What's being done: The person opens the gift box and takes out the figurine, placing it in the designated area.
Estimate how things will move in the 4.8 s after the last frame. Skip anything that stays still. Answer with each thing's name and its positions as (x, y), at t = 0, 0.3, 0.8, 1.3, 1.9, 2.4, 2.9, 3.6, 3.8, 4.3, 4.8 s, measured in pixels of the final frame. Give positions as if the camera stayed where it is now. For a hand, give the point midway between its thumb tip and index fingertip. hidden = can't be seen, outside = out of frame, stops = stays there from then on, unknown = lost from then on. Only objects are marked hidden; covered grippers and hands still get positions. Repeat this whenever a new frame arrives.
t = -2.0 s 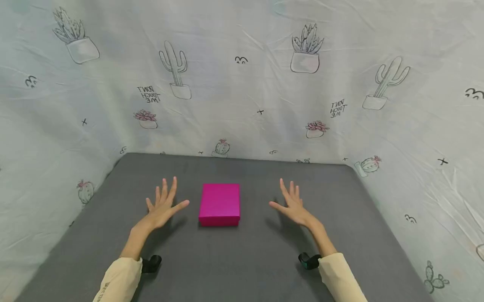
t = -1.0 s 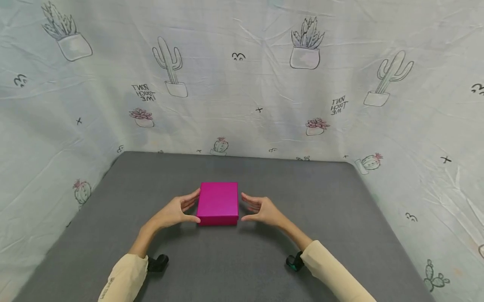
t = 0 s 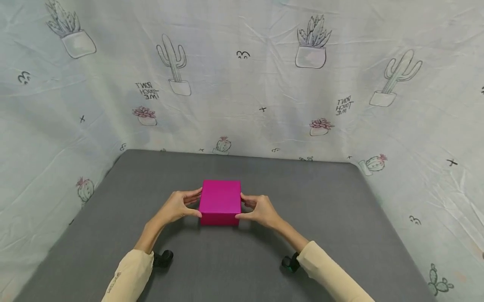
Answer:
magenta box lid with white lining: (221, 198) (220, 194) (207, 187) (178, 188) (159, 188) (164, 192) (157, 191) (153, 198) (152, 198) (154, 202) (154, 203)
left hand: (199, 203) (198, 198) (182, 192) (151, 194) (132, 198) (135, 201) (128, 198) (126, 210) (126, 210) (129, 215) (129, 217)
right hand: (235, 207) (235, 203) (223, 195) (194, 192) (178, 181) (185, 188) (175, 194) (166, 211) (164, 212) (166, 214) (166, 219)

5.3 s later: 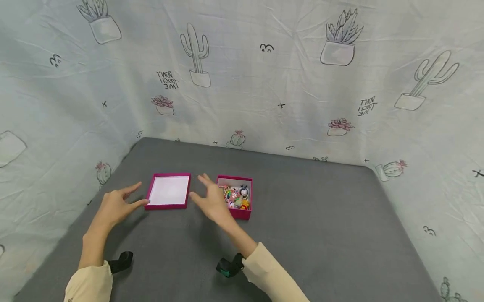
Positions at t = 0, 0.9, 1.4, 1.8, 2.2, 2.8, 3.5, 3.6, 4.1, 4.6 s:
cream and lavender cat figurine: hidden hidden hidden hidden hidden hidden hidden hidden (243, 196) (251, 183)
left hand: (141, 195) (211, 193) (212, 197) stops
right hand: (191, 186) (248, 195) (240, 202) (237, 204) (236, 203) (236, 200) (236, 205) (236, 205) (235, 200) (246, 184)

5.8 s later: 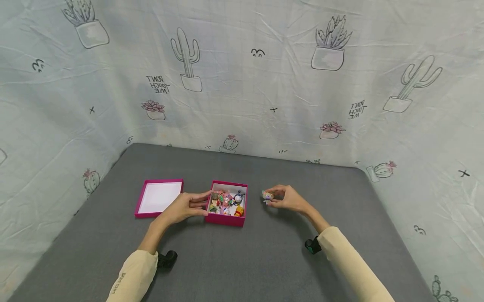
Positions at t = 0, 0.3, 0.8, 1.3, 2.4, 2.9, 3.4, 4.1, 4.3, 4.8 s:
right hand: (265, 201) (265, 200) (265, 204) (265, 204) (268, 196) (253, 199) (243, 203) (239, 195) (235, 194) (225, 199)

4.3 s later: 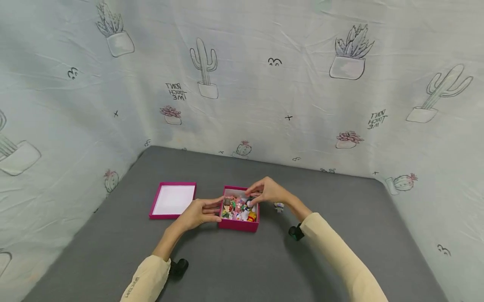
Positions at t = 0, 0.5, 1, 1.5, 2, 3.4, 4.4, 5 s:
pink and green figurine: (239, 204) (239, 204) (239, 206) (238, 204) (241, 198) (268, 197) (303, 205) (300, 207)
right hand: (246, 201) (236, 206) (237, 212) (235, 207) (236, 200) (265, 198) (300, 208) (298, 209)

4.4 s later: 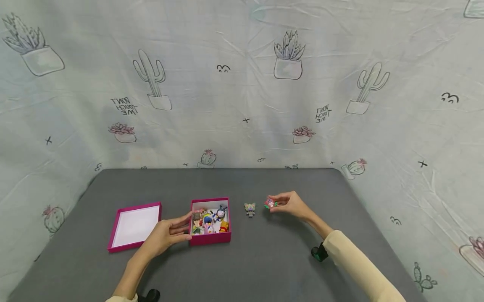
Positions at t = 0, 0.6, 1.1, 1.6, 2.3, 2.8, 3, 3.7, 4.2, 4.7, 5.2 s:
right hand: (268, 207) (267, 208) (264, 211) (265, 210) (265, 209) (266, 210) (267, 205) (244, 212) (223, 217) (217, 219) (216, 221)

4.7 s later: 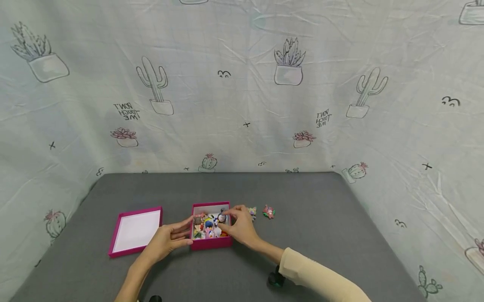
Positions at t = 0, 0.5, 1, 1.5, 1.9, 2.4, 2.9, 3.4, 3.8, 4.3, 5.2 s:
white and dark blue figurine: (222, 217) (222, 217) (221, 217) (221, 219) (221, 208) (233, 207) (246, 206) (268, 205) (285, 204) (297, 206) (287, 208)
right hand: (217, 222) (216, 224) (215, 226) (216, 227) (216, 212) (227, 211) (241, 209) (264, 206) (281, 206) (292, 207) (284, 210)

